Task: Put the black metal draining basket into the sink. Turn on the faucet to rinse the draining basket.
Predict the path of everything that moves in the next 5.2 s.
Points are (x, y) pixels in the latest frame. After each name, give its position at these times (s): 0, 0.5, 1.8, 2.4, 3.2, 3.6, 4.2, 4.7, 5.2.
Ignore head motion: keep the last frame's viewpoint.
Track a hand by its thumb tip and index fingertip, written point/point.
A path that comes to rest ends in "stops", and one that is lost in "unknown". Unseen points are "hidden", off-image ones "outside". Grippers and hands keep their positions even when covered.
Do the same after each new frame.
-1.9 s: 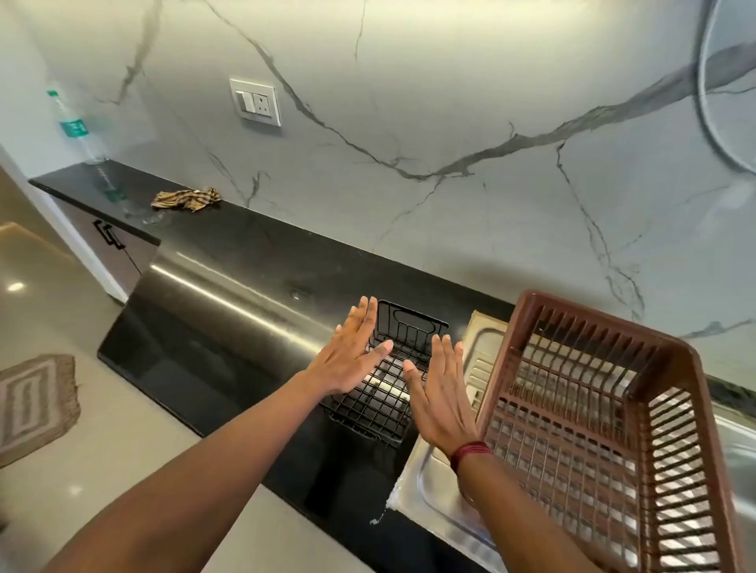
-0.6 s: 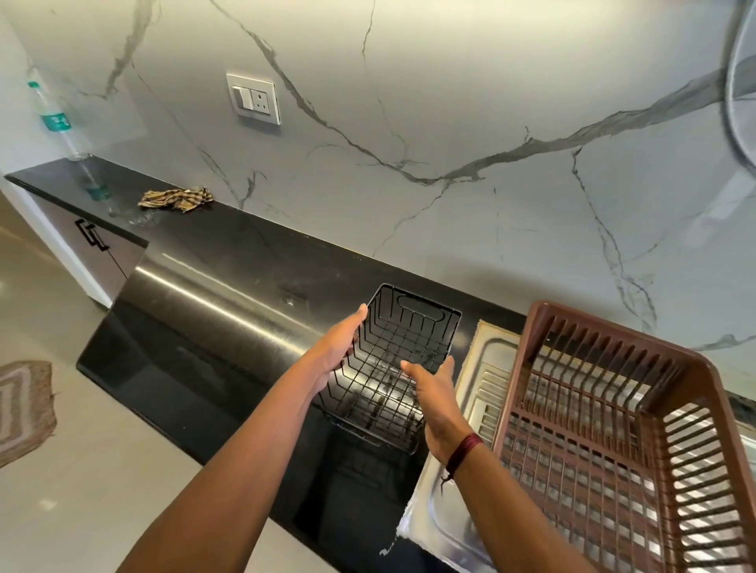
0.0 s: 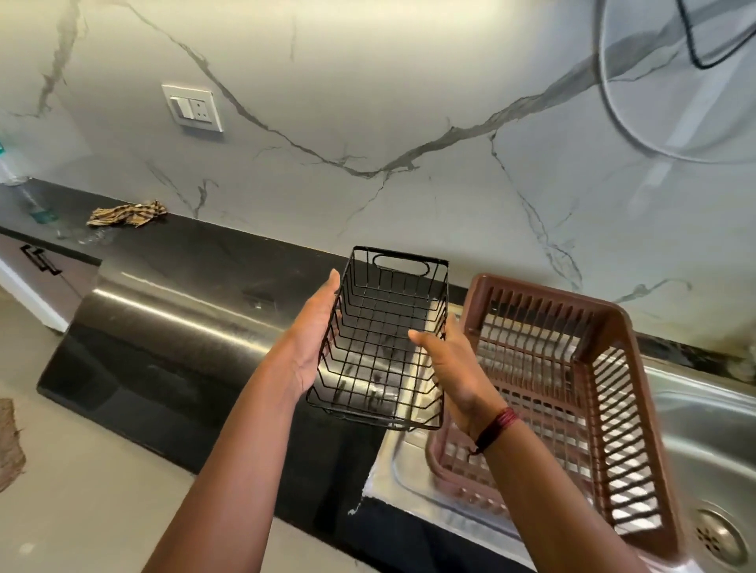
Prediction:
black wire draining basket: (382, 339) (593, 415) outside outside outside outside outside outside outside
left hand: (344, 265)/(360, 289) (549, 335)/(592, 376) outside outside outside/(747, 508) (755, 502)/(740, 518) (746, 505)/(755, 522) outside/(730, 511) (750, 488)/(748, 491)
right hand: (414, 330)/(451, 305) (618, 400)/(633, 367) outside outside outside outside outside outside outside

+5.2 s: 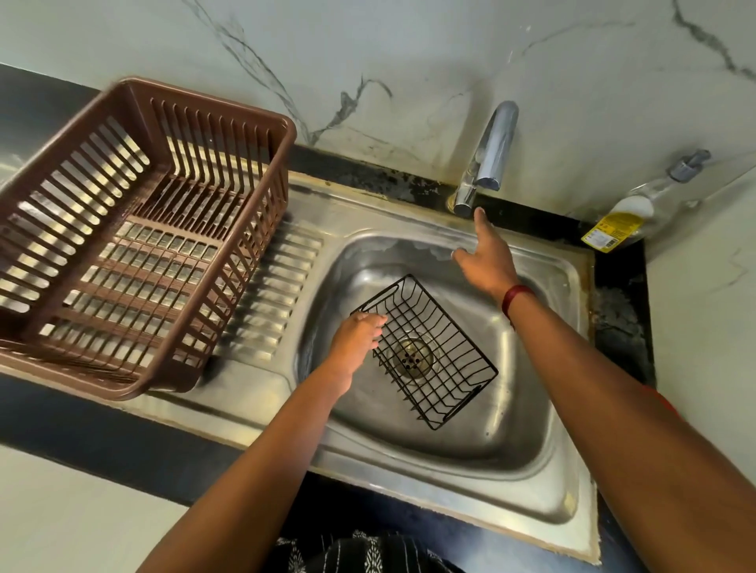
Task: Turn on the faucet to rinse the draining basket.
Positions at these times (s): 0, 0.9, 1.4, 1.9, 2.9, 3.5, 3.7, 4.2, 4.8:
black wire draining basket: (425, 351) (424, 348) (424, 346) (422, 348) (430, 333) (446, 304) (450, 310) (458, 291) (456, 284)
left hand: (378, 316)/(387, 319) (379, 318)/(386, 320) (372, 315)/(378, 316) (388, 290)/(397, 289) (392, 286)/(391, 286) (386, 299)/(384, 289) (395, 301)/(389, 298) (395, 277)/(399, 279) (395, 277)/(396, 280)
right hand: (457, 248)/(479, 206) (472, 247)/(463, 193) (470, 260)/(451, 209) (481, 374)/(483, 359) (476, 350)/(496, 351) (518, 290)/(513, 292) (488, 273)/(473, 267) (425, 247)/(421, 251) (437, 251)/(430, 255)

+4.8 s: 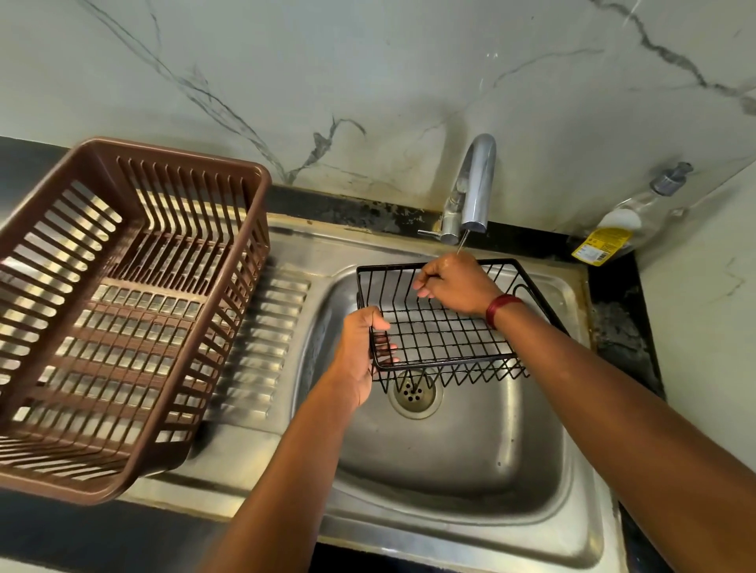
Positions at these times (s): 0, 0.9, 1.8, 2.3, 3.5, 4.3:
black wire draining basket: (451, 323) (416, 330) (462, 327) (482, 331) (485, 339) (452, 340)
left hand: (388, 326)/(389, 327) (361, 336)/(358, 336) (396, 339)/(390, 335) (414, 335)/(404, 302) (406, 324)/(407, 322) (383, 326)/(397, 338)
right hand: (428, 286)/(422, 291) (428, 292)/(425, 300) (427, 288)/(426, 295) (423, 290)/(419, 295) (459, 280)/(452, 270) (488, 280)/(490, 304)

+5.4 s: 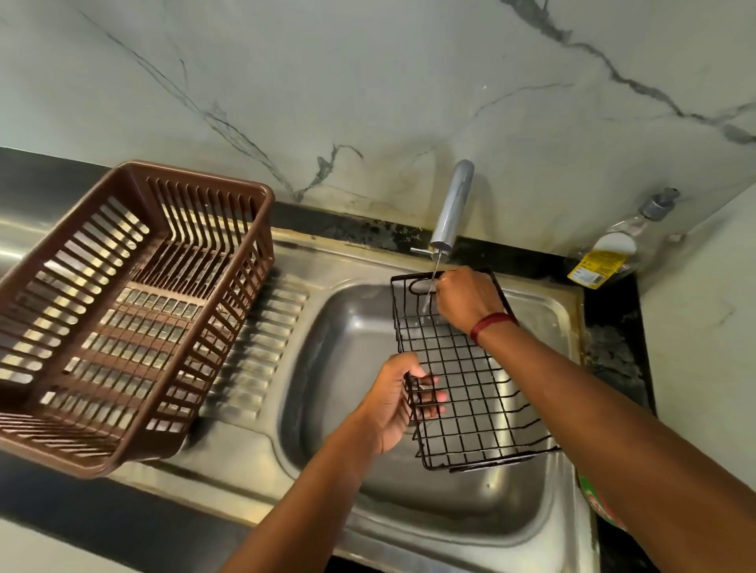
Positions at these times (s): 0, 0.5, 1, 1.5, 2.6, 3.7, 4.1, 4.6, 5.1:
black wire draining basket: (467, 372) (461, 371) (466, 369) (461, 371) (415, 356) (415, 350) (427, 347) (459, 343) (477, 353)
left hand: (429, 377)/(431, 374) (418, 374)/(422, 374) (421, 373)/(423, 373) (416, 373)/(417, 368) (370, 369)/(351, 354) (368, 377)/(343, 331) (365, 369)/(357, 328) (395, 357)/(396, 346) (413, 364)/(391, 320)
right hand: (437, 290)/(439, 297) (436, 295)/(437, 300) (433, 290)/(436, 297) (435, 285)/(432, 292) (482, 295)/(478, 302) (424, 299)/(424, 307) (422, 303)/(420, 309) (412, 296)/(407, 305) (400, 300)/(410, 324)

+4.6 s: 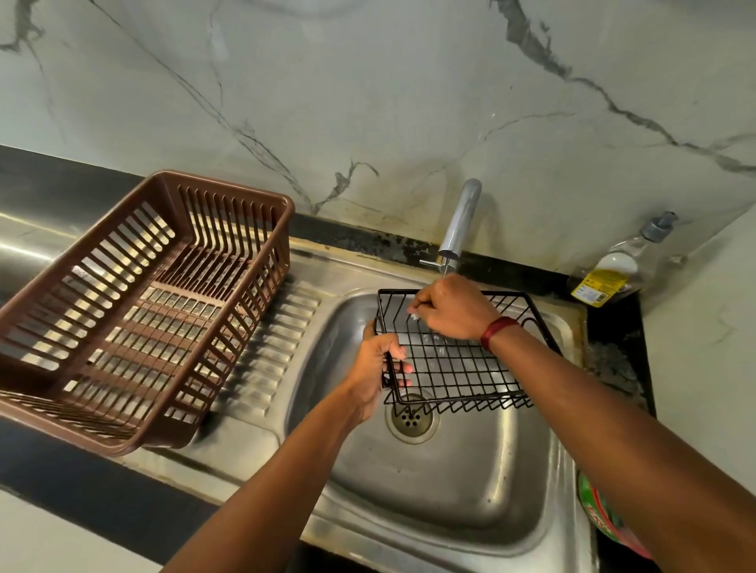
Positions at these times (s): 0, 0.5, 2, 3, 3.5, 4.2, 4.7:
black wire draining basket: (463, 350) (480, 359) (452, 338) (432, 359) (461, 382) (468, 374) (467, 374)
left hand: (402, 359)/(403, 350) (418, 366)/(399, 327) (376, 330)/(386, 317) (439, 367)/(390, 346) (437, 388)/(410, 364) (427, 363)/(432, 369) (427, 369)/(429, 372)
right hand: (420, 303)/(415, 312) (408, 307)/(417, 330) (463, 297)/(467, 299) (479, 315)/(480, 349) (438, 310)/(433, 316) (441, 299)/(441, 309) (444, 293)/(446, 304)

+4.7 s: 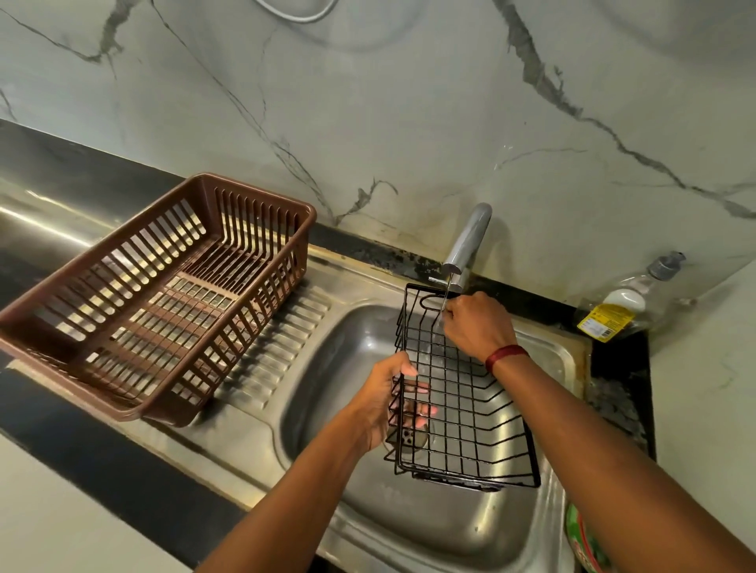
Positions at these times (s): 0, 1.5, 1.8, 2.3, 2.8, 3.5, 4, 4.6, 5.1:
black wire draining basket: (461, 388) (421, 383) (418, 373) (402, 359) (432, 370) (449, 354) (467, 352) (480, 351) (446, 348)
left hand: (420, 375)/(424, 381) (406, 428)/(342, 389) (394, 419)/(368, 393) (359, 397)/(358, 384) (370, 370)/(374, 375) (385, 354)/(392, 356) (401, 350)/(406, 349) (414, 343)/(422, 343) (380, 354)/(386, 345)
right hand: (448, 308)/(449, 320) (481, 377)/(475, 370) (481, 380)/(476, 374) (463, 333)/(464, 316) (442, 321)/(446, 329) (418, 314)/(418, 321) (409, 314)/(403, 322) (425, 311)/(416, 320) (452, 345)/(473, 327)

